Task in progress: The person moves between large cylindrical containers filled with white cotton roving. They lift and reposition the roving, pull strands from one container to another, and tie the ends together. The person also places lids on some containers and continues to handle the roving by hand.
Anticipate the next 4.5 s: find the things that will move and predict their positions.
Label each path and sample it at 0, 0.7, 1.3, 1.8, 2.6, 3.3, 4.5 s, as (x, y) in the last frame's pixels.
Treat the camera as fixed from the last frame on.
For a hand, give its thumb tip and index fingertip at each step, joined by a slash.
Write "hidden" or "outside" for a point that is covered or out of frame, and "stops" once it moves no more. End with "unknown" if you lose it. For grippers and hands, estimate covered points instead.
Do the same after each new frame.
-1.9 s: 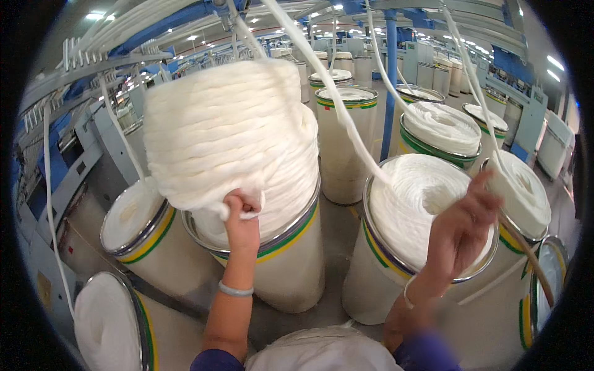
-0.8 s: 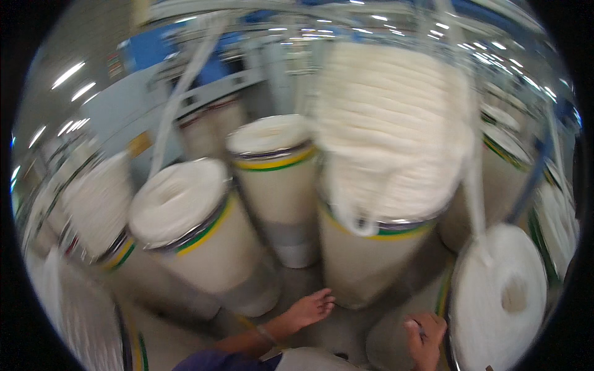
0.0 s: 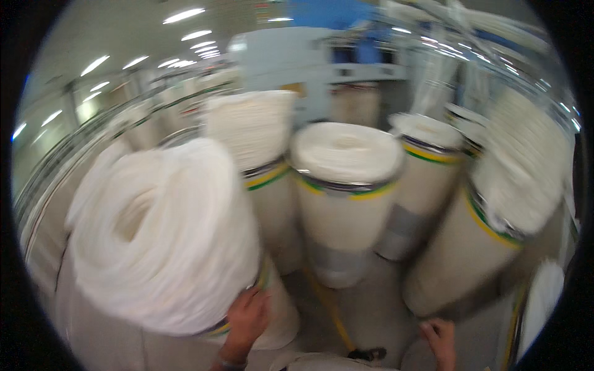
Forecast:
full can of white roving: (190, 255) (258, 267) (247, 351) (254, 303) (239, 340) (291, 306) (291, 306)
sliver can with purple, yellow and green bands: (506, 339) (506, 339) (497, 353) (477, 357) (452, 369) outside hidden
loose end of white roving: hidden hidden hidden hidden hidden (285, 164) (311, 345)
left hand: (261, 299)/(261, 292) (268, 314)/(249, 305) outside outside/(222, 359) (194, 290)/(188, 267) (261, 227)/(270, 209) unknown
right hand: (425, 326)/(424, 333) outside (504, 347)/(511, 348) unknown

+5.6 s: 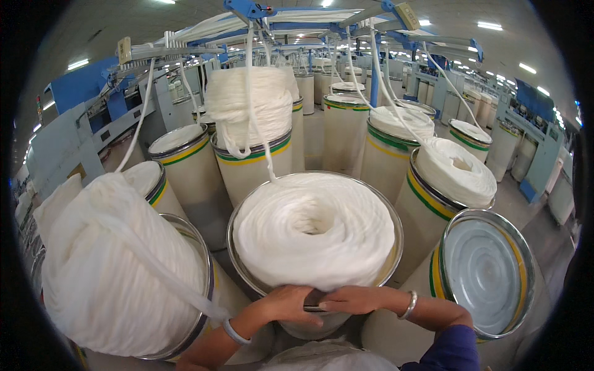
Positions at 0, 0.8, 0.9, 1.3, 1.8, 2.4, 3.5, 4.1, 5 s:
sliver can with purple, yellow and green bands: (314, 255) (316, 277) (315, 281) (311, 263) stops
coil of white cotton roving: (314, 230) (304, 225) (309, 212) (318, 189) (319, 171) (313, 173) (325, 166) (320, 169) (321, 215)
left hand: (320, 322)/(319, 290) (321, 313)/(324, 301) (328, 306)/(333, 289) (320, 241)/(310, 229) (322, 197)/(308, 198) (283, 234)/(279, 211) (321, 180)/(311, 185) (324, 173)/(330, 174) (310, 218)/(305, 206)
right hand: (325, 306)/(331, 308) (332, 263)/(336, 260) (329, 246)/(332, 245) (344, 240)/(339, 236) (302, 307)/(312, 294) (313, 209)/(314, 210) (372, 291)/(374, 287) (364, 298)/(366, 285) (350, 230)/(352, 226)

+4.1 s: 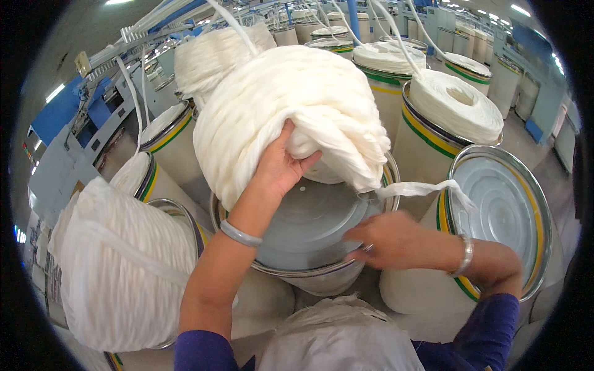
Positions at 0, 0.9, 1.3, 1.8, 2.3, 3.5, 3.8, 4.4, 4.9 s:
coil of white cotton roving: (290, 116) (306, 166) (206, 73) (90, 213) (79, 271) stops
loose end of white roving: (158, 269) (158, 269) (158, 269) (158, 269) (158, 269) (211, 335) (208, 342) (202, 321) (206, 309)
left hand: (288, 119)/(301, 120) (282, 173)/(278, 160) (125, 117)/(130, 106) (52, 271)/(51, 267) outside (255, 323)/(270, 313) (229, 323)/(255, 312) (236, 316)/(261, 305) (228, 314)/(253, 303)
right hand: (357, 259)/(360, 242) (345, 177)/(347, 173) (275, 147)/(271, 135) (117, 244)/(115, 234) (212, 266)/(202, 227) (288, 361)/(281, 318) (304, 367)/(294, 366) (311, 359)/(307, 360) (337, 341)/(336, 343)

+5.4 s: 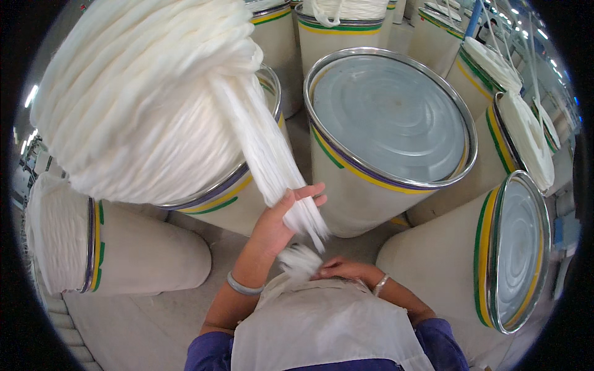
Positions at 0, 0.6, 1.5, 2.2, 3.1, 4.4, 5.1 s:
loose end of white roving: (265, 167) (266, 172) (269, 174) (234, 176) (235, 172) (249, 174) (263, 142)
left hand: (287, 190)/(314, 188) (283, 186)/(307, 181) (273, 199)/(312, 204) (244, 191)/(249, 160) (260, 182)/(229, 134) (275, 175)/(271, 141) (285, 166)/(293, 146)
right hand: (325, 271)/(316, 275) (342, 280)/(335, 279) (334, 273)/(325, 277) (402, 167)/(338, 187) unknown

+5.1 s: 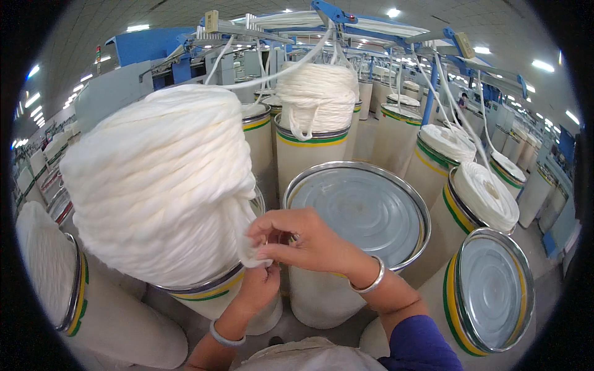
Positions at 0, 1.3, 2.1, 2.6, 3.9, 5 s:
full can of white roving: (209, 274) (217, 263) (244, 228) (266, 219) hidden hidden
sliver can with purple, yellow and green bands: (353, 237) (353, 237) (367, 239) (379, 247) (427, 286) (506, 309)
empty sliver can with yellow and green bands: (469, 301) (469, 301) (469, 301) (469, 301) (505, 314) (543, 310)
left hand: (271, 266)/(277, 251) (190, 301)/(182, 293) (292, 254)/(289, 230) (345, 263)/(353, 233) (386, 348)/(409, 346) (491, 354)/(502, 350)
right hand: (261, 249)/(262, 241) (477, 303)/(476, 305) (372, 275)/(381, 282) (408, 287)/(407, 297) (514, 336)/(514, 340) unknown

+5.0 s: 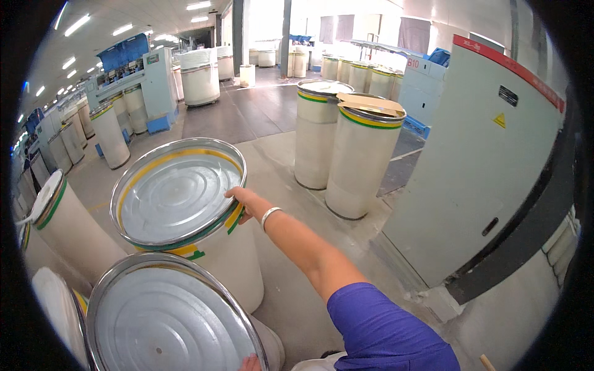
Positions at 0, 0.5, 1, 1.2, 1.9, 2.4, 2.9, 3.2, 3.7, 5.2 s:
sliver can with purple, yellow and green bands: (181, 325) (159, 241) (145, 176) (145, 162) (147, 133) (149, 122) (150, 112) hidden hidden hidden
empty sliver can with yellow and green bands: (195, 218) (185, 147) (175, 115) (170, 111) (125, 140) (125, 140) (125, 140) (125, 140) (125, 140) hidden
left hand: outside/(259, 354) (230, 243)/(217, 224) (182, 165)/(178, 159) (177, 148)/(174, 144) (164, 119)/(162, 117) (163, 109)/(159, 104) (188, 124)/(184, 128) (210, 99)/(208, 100) (220, 93)/(219, 96) (208, 49)/(208, 48)
right hand: (227, 193)/(232, 198) (205, 152)/(215, 152) (189, 127)/(200, 129) (183, 117)/(193, 120) (188, 157)/(189, 157) (240, 149)/(242, 153) (216, 106)/(215, 110) (227, 91)/(226, 95) (236, 85)/(235, 87) (213, 58)/(212, 59)

